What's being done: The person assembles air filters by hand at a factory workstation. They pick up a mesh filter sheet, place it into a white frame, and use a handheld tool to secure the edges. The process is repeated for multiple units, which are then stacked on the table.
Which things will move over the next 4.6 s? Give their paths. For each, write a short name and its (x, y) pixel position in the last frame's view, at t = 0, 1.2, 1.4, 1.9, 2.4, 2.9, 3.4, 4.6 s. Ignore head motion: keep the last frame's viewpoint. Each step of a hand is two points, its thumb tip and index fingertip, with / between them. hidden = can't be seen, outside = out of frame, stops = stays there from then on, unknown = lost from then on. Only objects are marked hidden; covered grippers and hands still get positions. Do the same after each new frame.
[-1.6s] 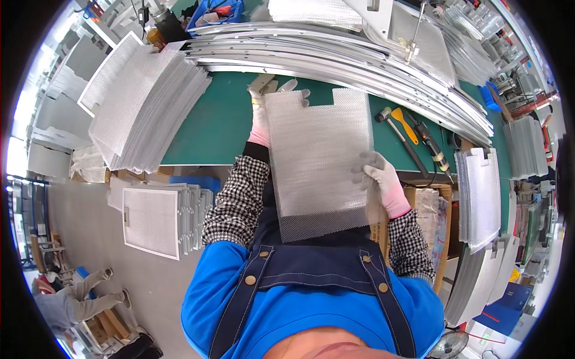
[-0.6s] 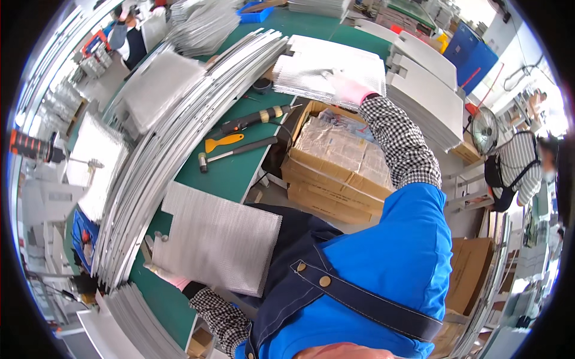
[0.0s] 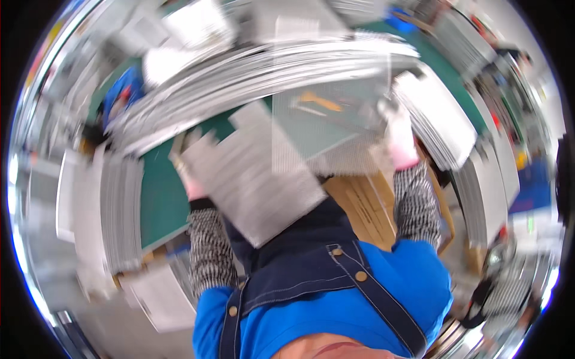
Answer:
notched metal mesh filter sheets: (252, 175) (210, 174) (226, 173) (268, 213) (245, 229) (261, 211) (254, 193) (260, 190)
single thin mesh sheet: (331, 106) (211, 166) (222, 178) hidden hidden hidden hidden hidden
gray latch plate: (167, 150) (167, 150) (167, 150) (167, 150) (211, 129) (253, 111) (211, 137) (218, 150)
gray latch plate: (169, 157) (169, 157) (169, 157) (169, 157) (183, 159) (247, 135) stops
left hand: (173, 152)/(191, 131) (110, 180)/(129, 145) (132, 169)/(141, 149) (208, 248)/(236, 184) (194, 280)/(206, 233) (199, 245)/(214, 189) (185, 181)/(209, 148) (226, 158)/(216, 155)
right hand: (382, 101)/(383, 86) (269, 171)/(266, 142) (281, 174)/(276, 163) (316, 172)/(301, 169) (188, 150)/(184, 149) (267, 115)/(263, 103) (233, 125)/(231, 120) (239, 138)/(233, 131)

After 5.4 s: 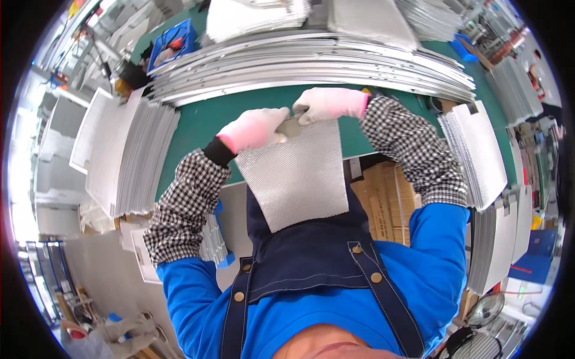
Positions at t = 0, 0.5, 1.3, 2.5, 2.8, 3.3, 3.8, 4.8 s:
notched metal mesh filter sheets: (295, 175) (296, 168) (294, 170) (291, 188) (296, 183) (290, 187) (268, 177) (270, 163)
gray latch plate: (292, 127) (281, 120) (260, 138) (254, 170) (263, 161) (255, 168) (233, 160) (218, 147)
white aluminum frame strip: hidden hidden (324, 41) (261, 155) (281, 139) (270, 146) (236, 141) (252, 82)
left hand: (281, 139)/(283, 120) (232, 127)/(237, 122) (242, 127)/(252, 122) (253, 166)/(239, 150) (238, 167)/(227, 151) (245, 172)/(234, 156) (214, 168)/(207, 168) (200, 135)/(204, 134)
right hand: (303, 124)/(300, 117) (377, 62)/(375, 59) (427, 92)/(423, 80) (303, 152)/(294, 138) (354, 128)/(352, 117) (336, 135)/(335, 124) (311, 161)/(313, 150) (338, 138)/(333, 129)

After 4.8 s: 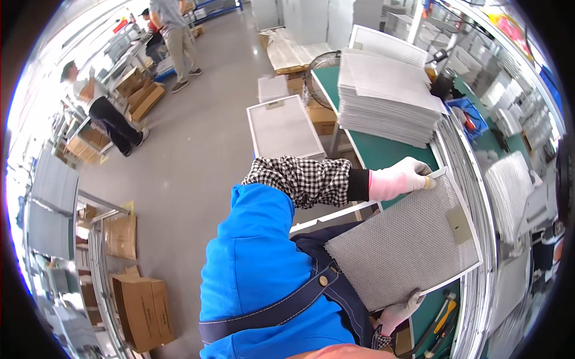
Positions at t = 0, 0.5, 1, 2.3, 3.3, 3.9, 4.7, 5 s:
notched metal mesh filter sheets: (404, 242) (394, 213) (397, 203) (425, 234) (384, 287) (386, 278) (389, 242) (423, 179)
gray latch plate: (459, 225) (446, 184) (446, 172) (478, 225) (397, 341) (405, 331) (432, 261) (477, 159)
white aluminum frame strip: (467, 218) (452, 175) (452, 162) (485, 220) (398, 348) (407, 337) (440, 264) (485, 154)
left hand: (435, 185)/(429, 184) (397, 158)/(398, 158) (394, 147)/(394, 149) (369, 205)/(372, 204) (411, 231)/(404, 230) (403, 222)/(406, 220) (358, 182)/(354, 181) (353, 138)/(354, 141)
right hand: (422, 294)/(425, 286) (423, 265)/(428, 257) (419, 259)/(430, 247) (429, 284)/(430, 276) (421, 268)/(430, 255) (410, 236)/(412, 240) (364, 300)/(365, 296) (422, 231)/(426, 225)

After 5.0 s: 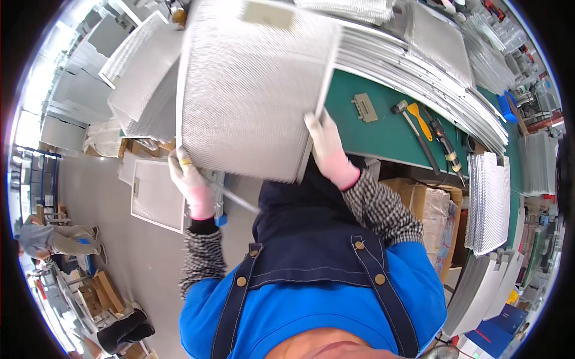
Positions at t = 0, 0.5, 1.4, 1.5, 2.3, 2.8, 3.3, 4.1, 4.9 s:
notched metal mesh filter sheets: (253, 90) (316, 168) (292, 186) (293, 185) (318, 182) (289, 182) (345, 84) (316, 146) (351, 154)
gray latch plate: (268, 15) (253, 164) (220, 201) (223, 196) (226, 205) (228, 210) (325, 130) (335, 197) (338, 202)
white aluminum frame strip: (268, 3) (243, 159) (211, 203) (214, 199) (236, 192) (222, 215) (324, 135) (337, 203) (337, 206)
left hand: (178, 149)/(186, 146) (267, 232)/(270, 226) (291, 149)/(293, 141) (298, 146)/(298, 136) (369, 155)/(365, 146) (307, 145)/(306, 128) (236, 54)/(238, 51) (322, 89)/(326, 62) (333, 109)/(335, 97)
right hand: (308, 115)/(307, 105) (346, 131)/(343, 117) (315, 143)/(316, 140) (320, 141)/(324, 141) (380, 154)/(380, 156) (418, 159)/(416, 159) (432, 112)/(439, 101) (335, 86)/(334, 86) (359, 113)/(356, 100)

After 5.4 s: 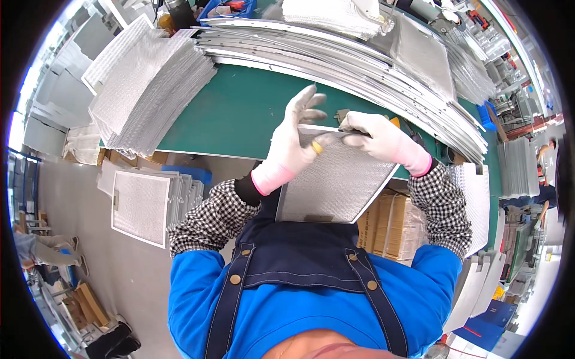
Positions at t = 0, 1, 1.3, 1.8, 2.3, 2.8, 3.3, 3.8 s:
notched metal mesh filter sheets: (334, 178) (322, 171) (323, 178) (307, 107) (251, 88) (249, 89) (242, 88) (242, 89)
gray latch plate: (318, 218) (316, 217) (319, 220) (264, 162) (199, 92) (192, 91) stops
white aluminum frame strip: (317, 222) (315, 221) (318, 224) (193, 87) (190, 93) (182, 90) stops
small mallet with black handle: (395, 140) (395, 140) (395, 140) (395, 140) (374, 126) (374, 74) (392, 98) (368, 104)
left hand: (332, 139)/(313, 90) (283, 125)/(281, 114) (279, 127)/(283, 129) (379, 70)/(372, 52) (346, 90)/(332, 62) (345, 86)/(332, 73) (351, 86)/(338, 63) (337, 84)/(321, 68)
right hand: (345, 142)/(342, 131) (307, 129)/(306, 107) (311, 152)/(309, 126) (393, 113)/(398, 111) (403, 103)/(386, 101) (381, 81)/(368, 62) (391, 91)/(382, 84) (362, 96)/(352, 96)

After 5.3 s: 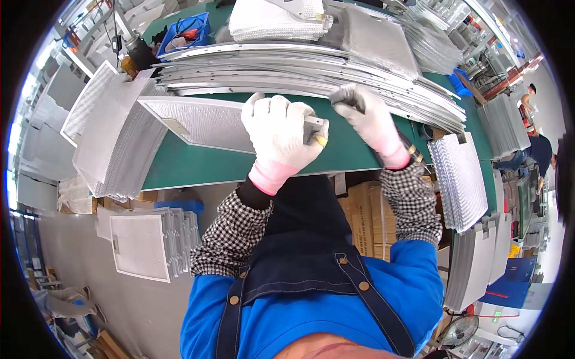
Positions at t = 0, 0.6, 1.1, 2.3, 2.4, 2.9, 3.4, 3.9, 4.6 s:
notched metal mesh filter sheets: (220, 123) (219, 121) (228, 122) (223, 118) (222, 118) (224, 118) (225, 118) (220, 119) (219, 191)
gray latch plate: (176, 127) (175, 125) (181, 124) (174, 124) (174, 124) (174, 125) (176, 120) (175, 122) (166, 168)
white aluminum frame strip: (167, 127) (166, 125) (172, 124) (164, 123) (163, 123) (164, 124) (166, 120) (165, 122) (157, 164)
corded electric screwdriver: (411, 150) (401, 138) (399, 135) (433, 75) (433, 77) (350, 42) (278, 41) (299, 47) (330, 91)
left hand: (320, 122)/(308, 113) (323, 122)/(305, 105) (319, 115)/(322, 96) (327, 109)/(330, 99) (328, 110)/(330, 100) (326, 109)/(319, 105) (326, 117)/(323, 108) (323, 115)/(317, 108) (131, 210)/(136, 196)
right hand: (338, 108)/(334, 98) (328, 121)/(316, 105) (397, 134)/(399, 118) (476, 73)/(416, 14) (473, 74)/(414, 16) (332, 2)/outside outside/(243, 23) outside/(272, 5) (320, 78)/(316, 79)

